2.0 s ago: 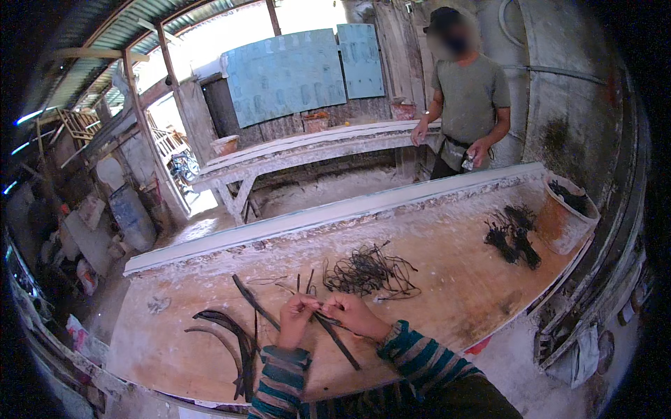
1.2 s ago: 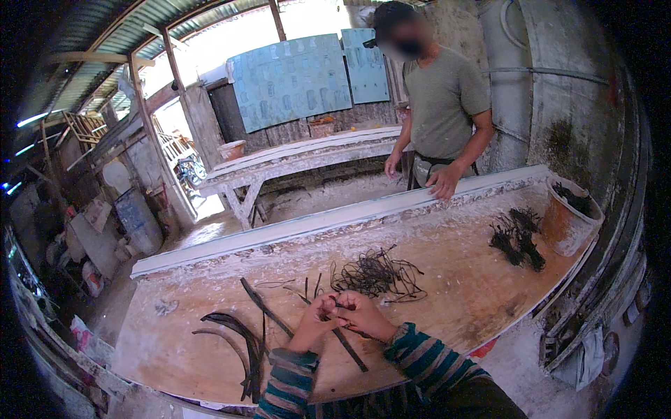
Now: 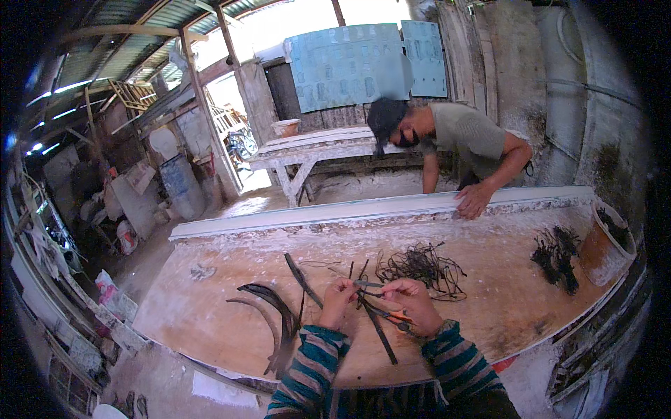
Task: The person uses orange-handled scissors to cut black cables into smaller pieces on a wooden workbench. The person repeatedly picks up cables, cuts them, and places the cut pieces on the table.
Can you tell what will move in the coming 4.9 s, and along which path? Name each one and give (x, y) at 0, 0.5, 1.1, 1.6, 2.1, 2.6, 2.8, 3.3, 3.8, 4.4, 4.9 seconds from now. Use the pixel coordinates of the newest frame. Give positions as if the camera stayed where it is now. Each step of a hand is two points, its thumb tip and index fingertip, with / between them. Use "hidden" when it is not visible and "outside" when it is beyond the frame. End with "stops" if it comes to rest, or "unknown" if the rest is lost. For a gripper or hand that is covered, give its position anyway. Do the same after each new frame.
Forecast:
thin black cable strip: (368, 285) (392, 296) (352, 293) (360, 299) (376, 290) (380, 285) (362, 288) (364, 302) (384, 289) (385, 280) (354, 295)
left hand: (356, 284)/(353, 287) (386, 312)/(383, 312) (343, 277)/(343, 272) (353, 281)/(353, 284) (376, 303)/(375, 302) (369, 292)/(363, 293) (348, 282)/(345, 282) (358, 291)/(358, 289) (375, 296)/(375, 296) (370, 290)/(368, 291) (348, 280)/(347, 279)
right hand: (388, 296)/(384, 290) (415, 273)/(412, 265) (369, 321)/(362, 318) (375, 326)/(370, 323) (386, 294)/(391, 293) (401, 281)/(400, 277) (380, 301)/(380, 298) (372, 324)/(371, 320) (396, 286)/(399, 285) (405, 275)/(404, 271) (368, 314)/(363, 313)

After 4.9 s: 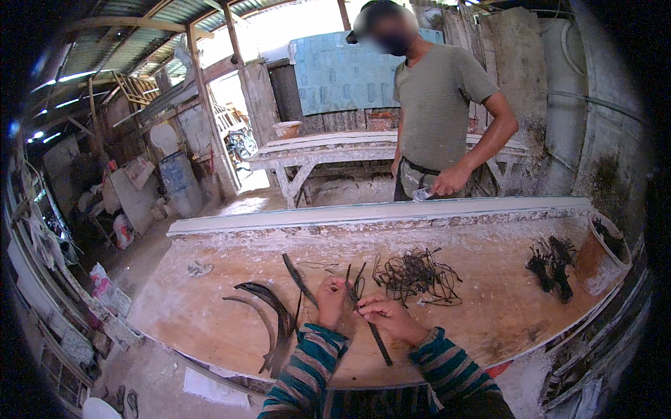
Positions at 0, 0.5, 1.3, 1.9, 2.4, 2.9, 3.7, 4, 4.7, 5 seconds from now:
thin black cable strip: (351, 296) (366, 301) (399, 294) (371, 286) (359, 301) (365, 305) (403, 300) (404, 296) (399, 291) (386, 283)
left hand: (346, 282)/(345, 281) (361, 289)/(360, 288) (395, 315)/(393, 319) (356, 284)/(352, 285) (355, 285)/(353, 286) (363, 291)/(361, 289) (396, 316)/(397, 320) (399, 318)/(398, 321) (387, 309)/(389, 310) (369, 289)/(371, 288)
right hand: (365, 316)/(360, 314) (370, 318)/(372, 317) (404, 277)/(405, 275) (388, 296)/(388, 291) (367, 326)/(363, 321) (368, 321)/(372, 316) (401, 283)/(403, 279) (405, 277)/(402, 270) (410, 272)/(407, 270) (407, 278)/(408, 277)

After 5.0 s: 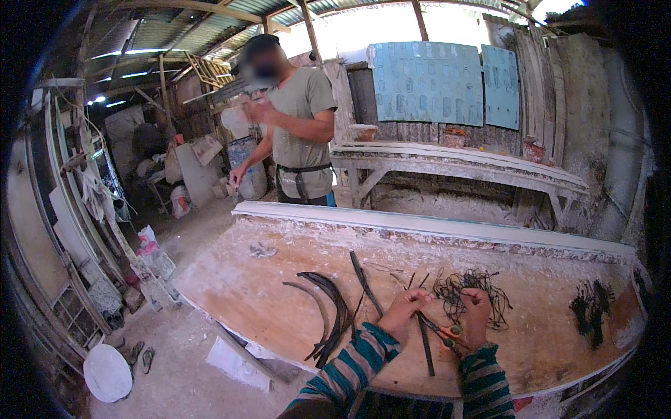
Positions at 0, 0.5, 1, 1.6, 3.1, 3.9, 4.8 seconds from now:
thin black cable strip: (445, 296) (430, 295) (423, 297) (413, 302) (425, 301) (419, 280) (421, 280)
left hand: (428, 299)/(430, 298) (411, 286)/(415, 286) (407, 282)/(410, 283) (399, 281)/(400, 282) (410, 300)/(419, 291) (381, 276)/(388, 269) (397, 287)/(396, 284)
right hand: (464, 296)/(465, 294) (446, 303)/(450, 306) (438, 311)/(442, 312) (428, 319)/(432, 319) (438, 310)/(437, 310) (472, 291)/(467, 285) (496, 286)/(490, 275)

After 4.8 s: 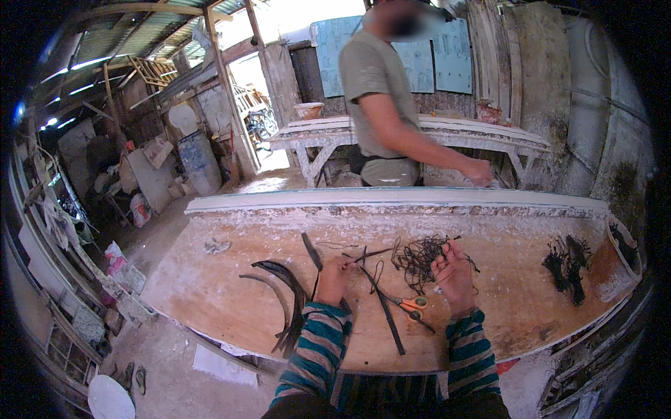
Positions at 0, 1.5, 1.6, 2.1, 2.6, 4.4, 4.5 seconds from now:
thin black cable strip: (375, 253) (370, 262) (368, 263) (366, 255) (365, 254) (369, 265) (370, 263)
left hand: (353, 264)/(351, 261) (394, 278)/(396, 275) (394, 279)/(396, 277) (384, 271)/(387, 275) (384, 271)/(386, 273) (384, 282)/(386, 279) (384, 281)/(386, 279)
right hand: (457, 252)/(449, 241) (401, 283)/(402, 281) (400, 281)/(402, 279) (400, 279)/(395, 275) (397, 285)/(392, 277) stops

